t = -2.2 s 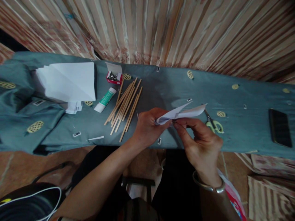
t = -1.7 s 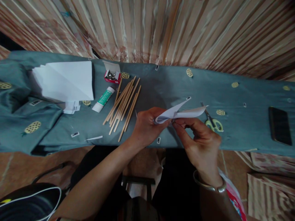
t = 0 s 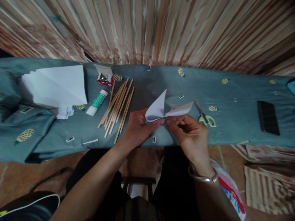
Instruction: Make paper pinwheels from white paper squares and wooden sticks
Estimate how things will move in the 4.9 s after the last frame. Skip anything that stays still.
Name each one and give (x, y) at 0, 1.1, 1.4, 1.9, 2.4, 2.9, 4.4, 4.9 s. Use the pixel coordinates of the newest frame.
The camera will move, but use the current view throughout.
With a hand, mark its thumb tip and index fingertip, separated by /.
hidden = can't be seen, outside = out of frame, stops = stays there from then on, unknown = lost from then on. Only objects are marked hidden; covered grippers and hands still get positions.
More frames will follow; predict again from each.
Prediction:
white paper pinwheel: (165, 114) (165, 117) (166, 117) (166, 119) (165, 120) (166, 119) (158, 112) (157, 112)
metal thumbtack: (166, 119) (166, 121) (167, 120) hidden hidden hidden (161, 116) (162, 114)
right hand: (167, 122)/(168, 123) (167, 123)/(168, 119) (166, 123)/(169, 120) (167, 122)/(168, 119) (165, 124)/(167, 121) (166, 122)/(167, 120) (165, 120)/(161, 115) (164, 117)/(161, 114)

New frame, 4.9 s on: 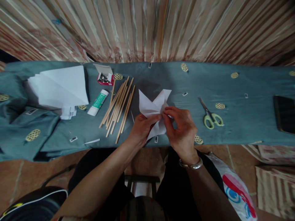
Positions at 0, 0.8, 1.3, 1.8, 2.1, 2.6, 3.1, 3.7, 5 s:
white paper pinwheel: (158, 111) (154, 109) (155, 109) (155, 108) (157, 108) (157, 109) (144, 101) (144, 100) (160, 109)
left hand: (168, 116)/(163, 114) (157, 112)/(154, 108) (159, 113)/(155, 109) (158, 112)/(154, 108) (159, 113)/(156, 107) (161, 112)/(157, 108) (150, 104)/(143, 96) (149, 104)/(144, 97) (163, 114)/(159, 108)
right hand: (166, 116)/(161, 113) (180, 113)/(177, 113) (164, 120)/(164, 118) (163, 122)/(165, 120) (164, 120)/(166, 120) (163, 119)/(165, 120) (195, 109)/(192, 109) (177, 113)/(175, 113) (164, 117)/(163, 118)

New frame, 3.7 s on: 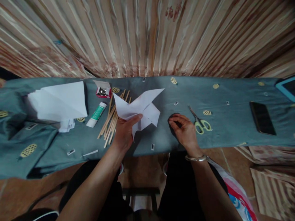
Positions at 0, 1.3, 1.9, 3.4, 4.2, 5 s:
white paper pinwheel: (140, 112) (154, 120) (154, 120) (153, 122) (155, 125) (153, 125)
left hand: (144, 115)/(140, 109) (157, 124)/(153, 118) (157, 125)/(154, 120) (154, 125)/(152, 122) (156, 129)/(154, 124) (155, 128)/(152, 125)
right hand: (170, 121)/(168, 121) (158, 127)/(157, 128) (158, 127)/(158, 128) (156, 127)/(165, 113) (156, 129)/(159, 118) (154, 129)/(161, 114)

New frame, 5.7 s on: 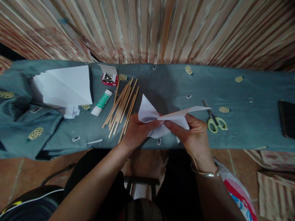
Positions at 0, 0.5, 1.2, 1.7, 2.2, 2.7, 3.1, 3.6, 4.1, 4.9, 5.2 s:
white paper pinwheel: (163, 120) (163, 120) (163, 120) (163, 120) (163, 119) (164, 120) (164, 120) (163, 123) (170, 119) (174, 123) (173, 124)
left hand: (165, 121)/(161, 119) (166, 122)/(160, 120) (165, 121)/(161, 119) (166, 121)/(161, 120) (166, 121)/(162, 119) (166, 124)/(161, 120) (165, 124)/(162, 121) (165, 126)/(162, 125) (157, 116)/(156, 110) (134, 108)/(136, 103) (135, 107)/(137, 102)
right hand: (165, 123)/(166, 119) (165, 124)/(166, 119) (164, 123)/(165, 125) (163, 122)/(164, 120) (164, 122)/(165, 117) (164, 123)/(165, 119) (164, 124)/(164, 119) (164, 126)/(165, 123) (171, 122)/(171, 119) (177, 126)/(177, 125) (175, 128)/(175, 125)

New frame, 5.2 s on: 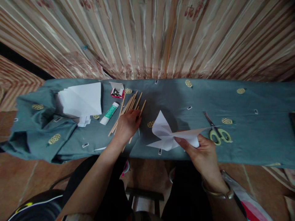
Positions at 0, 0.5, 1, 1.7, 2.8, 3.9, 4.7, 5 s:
white paper pinwheel: (173, 135) (169, 137) (175, 135) (175, 137) (171, 140) (171, 141) (176, 138) (175, 135)
wooden stick: (138, 121) (143, 119) (163, 128) (166, 131) (164, 133) (164, 133) (171, 129) (166, 123)
left hand: (139, 117)/(141, 113) (142, 120)/(146, 117) (154, 133)/(159, 132) (158, 136)/(161, 134) (157, 135)/(160, 133) (155, 135)/(158, 134) (164, 134)/(166, 133) (159, 128)/(161, 131)
right hand: (175, 139)/(175, 136) (174, 140)/(172, 137) (182, 139)/(176, 135) (186, 140)/(177, 136) (182, 145)/(180, 137) (182, 144)/(180, 138) (188, 140)/(181, 138) (187, 140)/(181, 138)

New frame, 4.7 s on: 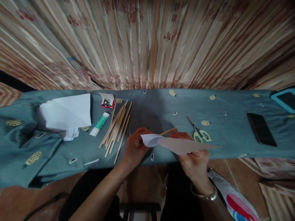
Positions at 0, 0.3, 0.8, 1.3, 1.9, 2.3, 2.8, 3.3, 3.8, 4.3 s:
wooden stick: (160, 135) (156, 130) (156, 132) (155, 132) (156, 134) (156, 135) (156, 136) (157, 136) (157, 136) (155, 139)
left hand: (155, 140)/(156, 139) (149, 135)/(152, 137) (149, 137)/(153, 139) (146, 139)/(151, 139) (144, 140)/(151, 137) (145, 140)/(152, 139) (146, 139)/(152, 140) (146, 140)/(152, 140) (147, 140)/(152, 140) (144, 143)/(152, 145)
right hand: (175, 143)/(169, 143) (174, 143)/(169, 142) (173, 143)/(166, 138) (174, 145)/(167, 139) (175, 142)/(170, 137) (175, 141)/(171, 137) (175, 142)/(172, 137) (175, 142)/(171, 137) (175, 143)/(172, 138) (173, 142)/(173, 140)

